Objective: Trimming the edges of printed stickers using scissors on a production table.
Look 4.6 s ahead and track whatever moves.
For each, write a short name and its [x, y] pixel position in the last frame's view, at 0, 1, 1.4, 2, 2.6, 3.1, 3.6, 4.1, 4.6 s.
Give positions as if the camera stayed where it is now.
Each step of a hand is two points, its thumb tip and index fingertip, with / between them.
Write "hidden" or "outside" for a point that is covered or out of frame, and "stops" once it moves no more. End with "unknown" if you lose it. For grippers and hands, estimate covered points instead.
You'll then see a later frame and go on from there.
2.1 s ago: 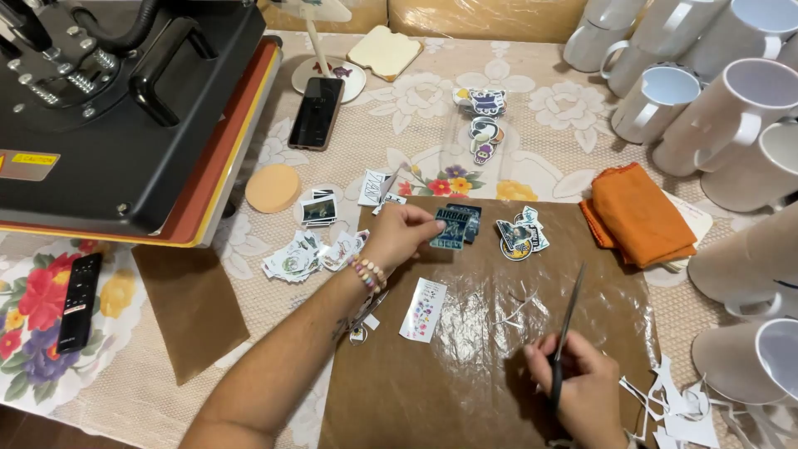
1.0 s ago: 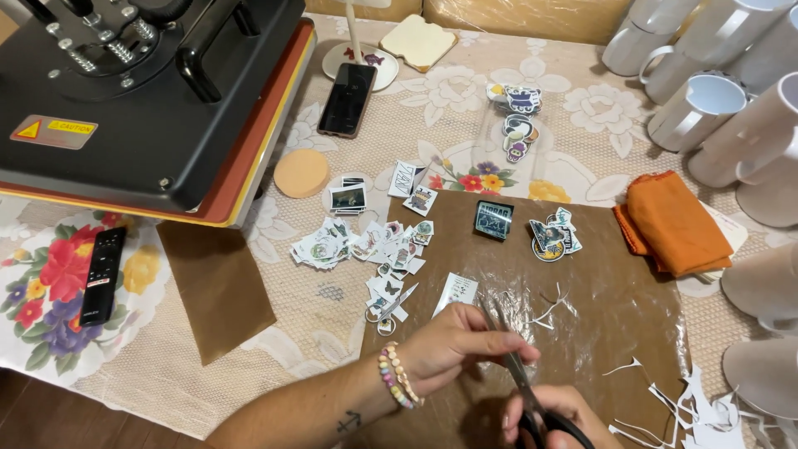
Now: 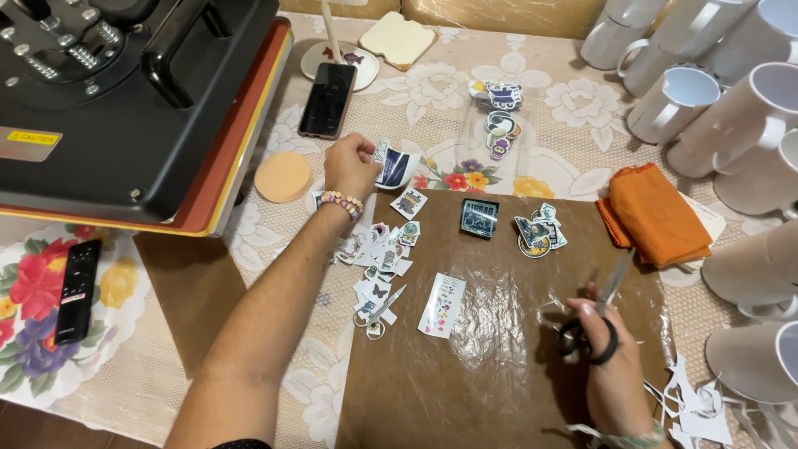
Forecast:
large black-handled scissors: [600, 309] [593, 304] [614, 316] [664, 309] [659, 317] [685, 321] [646, 323] [662, 317] [587, 370]
white sticker with black AIRBAG lettering: [380, 155] [522, 284] [543, 304] [549, 314] [555, 328] [565, 317] [557, 302] [578, 291] [579, 290]
left hand: [374, 168]/[376, 157] [531, 306]/[538, 269] [552, 283]/[567, 317] [558, 324]/[550, 321] [566, 346]/[564, 333] [573, 322]/[572, 313] [582, 300]/[574, 318] [591, 303]/[588, 314] [583, 295]/[522, 310]
right hand: [584, 307]/[568, 301] [530, 322]/[555, 313] [551, 342]/[579, 337] [597, 323]/[627, 325] [593, 336]/[618, 329] [615, 320]/[644, 327] [585, 336]/[607, 332] [595, 324]/[628, 328] [547, 409]/[560, 402]

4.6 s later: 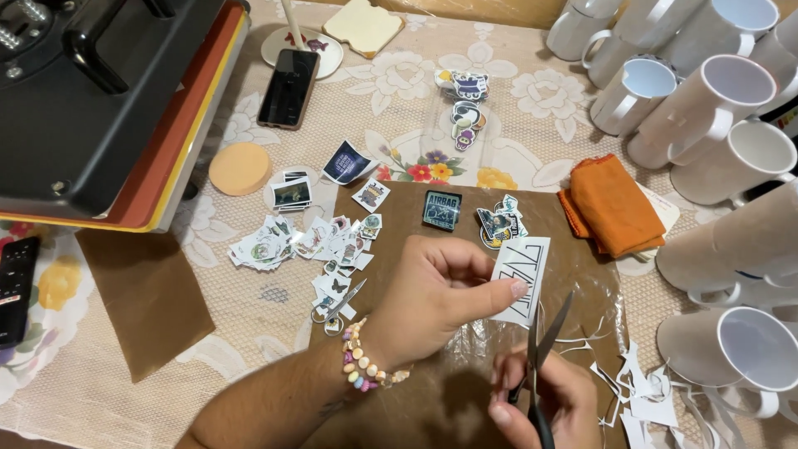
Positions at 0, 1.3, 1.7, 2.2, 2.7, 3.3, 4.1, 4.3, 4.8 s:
left hand: [525, 287]/[465, 303] [527, 303]/[492, 317] [529, 304]/[494, 317] [529, 304]/[499, 316] [528, 301]/[494, 314] [529, 305]/[496, 317] [529, 302]/[498, 314] [528, 303]/[499, 314] [535, 311]/[527, 293]
right hand: [490, 402]/[507, 394] [485, 390]/[504, 392] [484, 391]/[506, 393] [485, 388]/[505, 392] [485, 384]/[507, 392] [490, 384]/[516, 401] stops

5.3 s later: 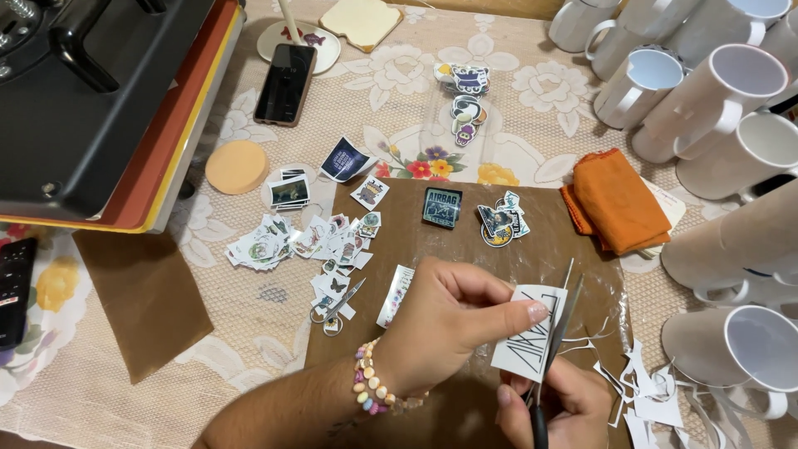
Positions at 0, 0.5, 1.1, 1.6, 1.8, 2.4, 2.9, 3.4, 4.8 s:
large black-handled scissors: [546, 362] [549, 359] [556, 354] [562, 351] [566, 352] [571, 354] [575, 357] [572, 368] [576, 357]
white sticker with black AIRBAG lettering: [529, 332] [530, 337] [533, 348] [536, 355] [537, 362] [538, 373] [539, 377] [527, 378] [538, 314]
left hand: [542, 311]/[528, 323] [543, 317]/[522, 336] [548, 329]/[526, 346] [551, 334]/[534, 350] [551, 340]/[542, 351] [555, 352]/[541, 361] [557, 356]/[547, 361] [552, 360]/[533, 370] [562, 316]/[573, 307]
right hand: [502, 386]/[512, 395] [505, 387]/[511, 391] [515, 391]/[507, 371] [521, 385]/[514, 367] [529, 394]/[516, 338] [514, 385]/[517, 331] [514, 384]/[522, 335] [526, 403]/[555, 422] [518, 392]/[538, 409]

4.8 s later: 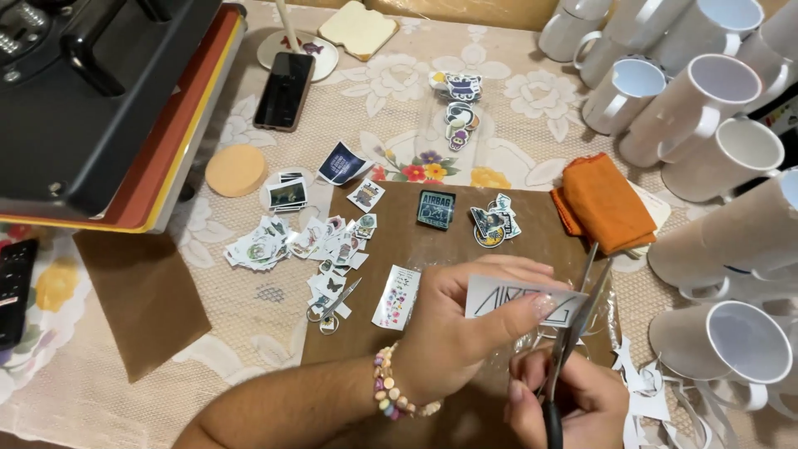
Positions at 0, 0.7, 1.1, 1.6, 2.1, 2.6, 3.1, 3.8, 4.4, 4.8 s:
left hand: [548, 303]/[558, 294] [552, 302]/[530, 326] [556, 304]/[537, 341] [560, 309]/[568, 318] [556, 313]/[564, 295] [557, 310]/[550, 312] [556, 312]/[558, 307] [556, 311]/[560, 297] stops
right hand: [509, 380]/[528, 397] [513, 380]/[534, 395] [512, 377]/[533, 393] [517, 379]/[538, 399] stops

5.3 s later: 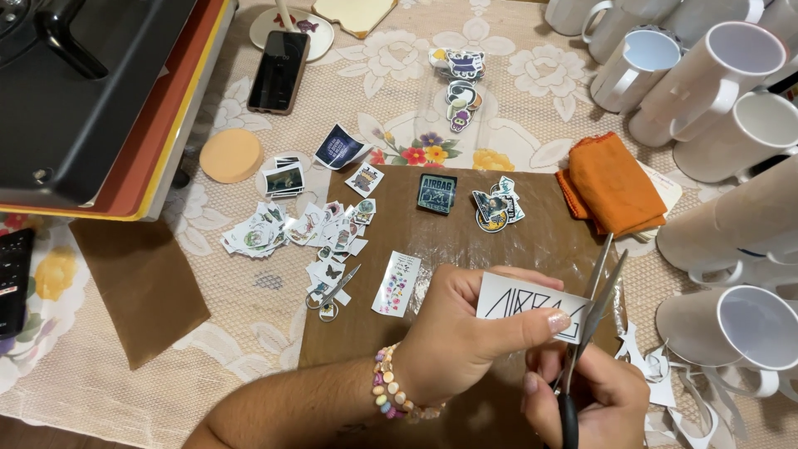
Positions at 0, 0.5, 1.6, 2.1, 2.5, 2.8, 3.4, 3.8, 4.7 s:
large black-handled scissors: [576, 347] [578, 346] [594, 344] [599, 345] [602, 350] [602, 363] [589, 373] [582, 370] [577, 368]
white sticker with black AIRBAG lettering: [532, 307] [534, 310] [553, 307] [556, 309] [558, 307] [569, 308] [564, 307] stops
left hand: [561, 321]/[566, 303] [564, 325]/[564, 304] [584, 327]/[584, 295] [586, 333]/[585, 295] [589, 338]/[589, 293] [603, 343]/[573, 375] [571, 350]/[557, 341] [563, 349]/[548, 339] [560, 346]/[540, 334]
right hand: [525, 376]/[549, 393] [524, 371]/[552, 391] [538, 353]/[550, 303] [537, 349]/[545, 320] [546, 365]/[554, 364] [552, 383]/[568, 399] [543, 409]/[567, 429] [537, 409]/[560, 432] [533, 410]/[560, 435]

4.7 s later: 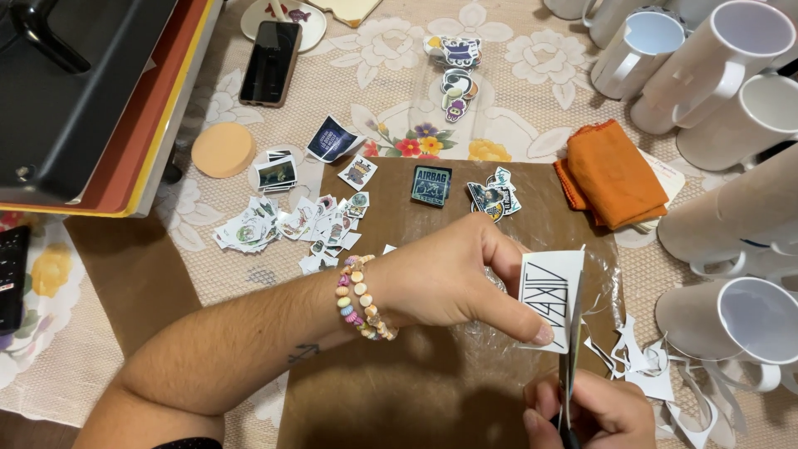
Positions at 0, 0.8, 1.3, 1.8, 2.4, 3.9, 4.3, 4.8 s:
large black-handled scissors: [569, 362] [577, 350] [586, 358] [585, 359] [591, 355] [595, 347] stops
white sticker with black AIRBAG lettering: [550, 299] [568, 286] [576, 308] [576, 307] [577, 322] [575, 334] [573, 340] [574, 343]
left hand: [547, 341]/[528, 328] [563, 288]/[561, 283] [572, 307]/[569, 301] [574, 305]/[565, 306] [576, 320]/[569, 319] [575, 330]/[570, 332] [577, 335]/[570, 333] [578, 338]/[571, 336]
right hand: [523, 404]/[550, 429] [531, 387]/[553, 404] [535, 382]/[560, 401] [536, 383]/[562, 400] [538, 382]/[561, 397] [543, 379]/[546, 355] [546, 382]/[546, 357] [554, 385]/[547, 361]

